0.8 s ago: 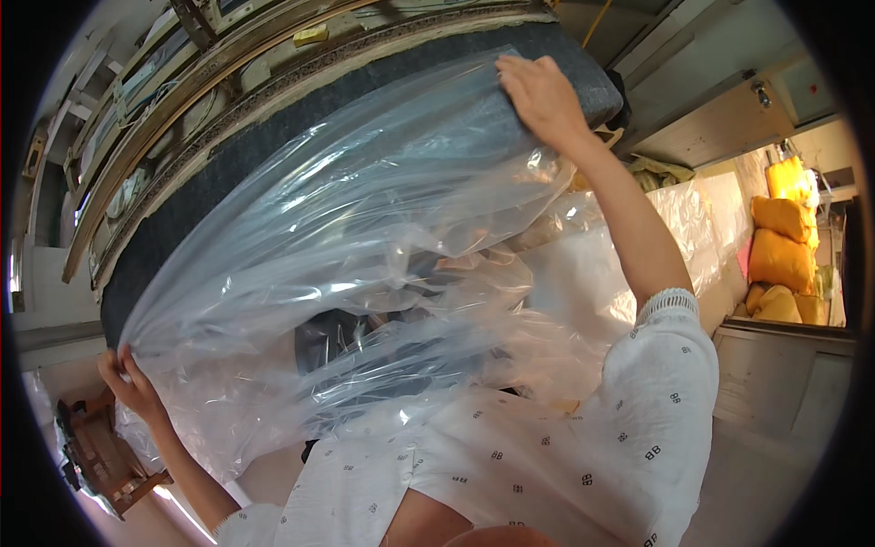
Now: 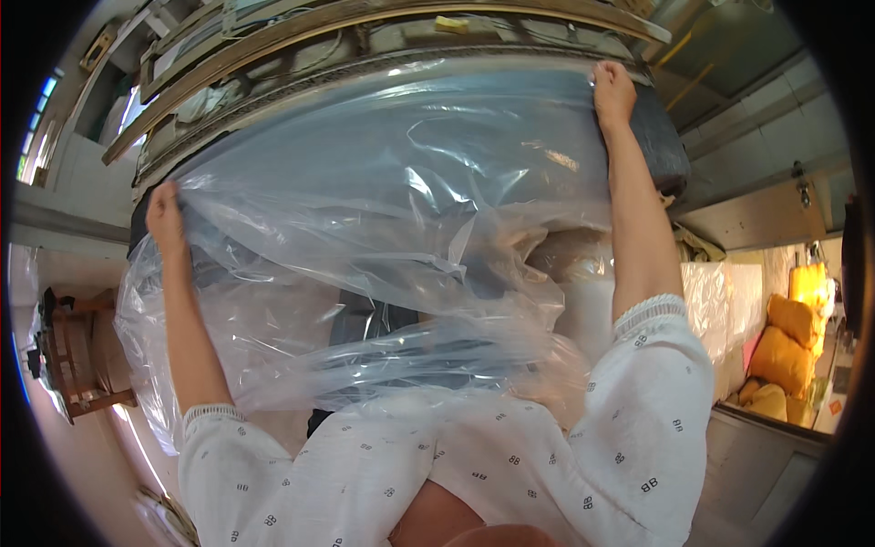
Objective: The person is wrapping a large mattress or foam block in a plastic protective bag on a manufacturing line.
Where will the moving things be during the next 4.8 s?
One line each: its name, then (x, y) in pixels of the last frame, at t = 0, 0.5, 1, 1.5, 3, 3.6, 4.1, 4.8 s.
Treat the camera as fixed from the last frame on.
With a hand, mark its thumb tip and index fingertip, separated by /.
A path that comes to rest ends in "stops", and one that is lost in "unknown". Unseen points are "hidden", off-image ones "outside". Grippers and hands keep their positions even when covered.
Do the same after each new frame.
large clear plastic bag: (396, 232) (382, 202) (378, 193) (362, 223) (246, 306) (308, 244) (309, 222) (367, 214)
left hand: (157, 187)/(158, 185) (185, 135)/(183, 138) (175, 148)/(170, 157) (182, 171)/(176, 165) (155, 369)/(135, 356) (163, 188)/(162, 174) (153, 137)/(162, 133) (230, 110)/(221, 113)
right hand: (600, 59)/(600, 59) (596, 57)/(603, 60) (618, 57)/(623, 66) (618, 86)/(622, 88) (302, 338)/(284, 310) (502, 85)/(503, 72) (585, 34)/(576, 33) (601, 67)/(601, 71)

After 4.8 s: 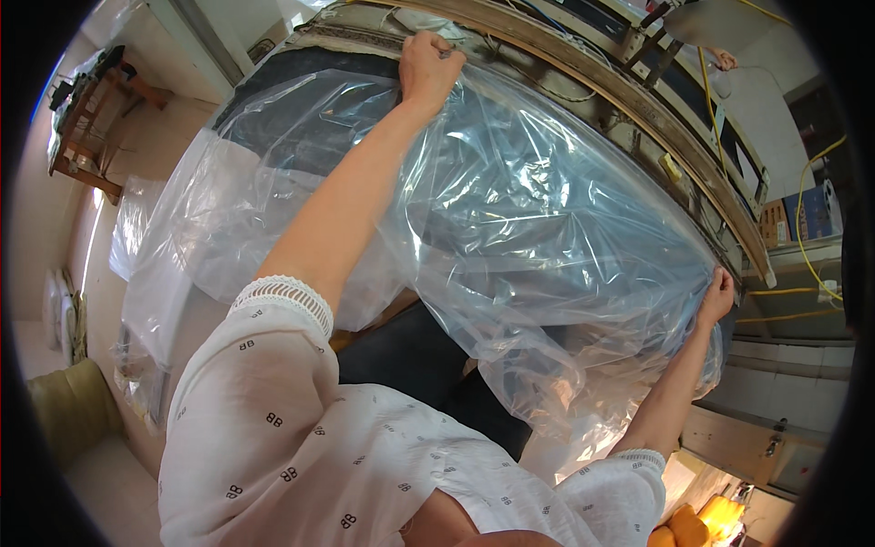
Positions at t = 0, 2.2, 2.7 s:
large clear plastic bag: (485, 239) (565, 356) (581, 400)
left hand: (458, 56)/(446, 50) (504, 513)/(540, 533) (639, 439)/(663, 390)
right hand: (721, 270)/(718, 270) (703, 390)/(659, 338) (615, 442)/(618, 435)

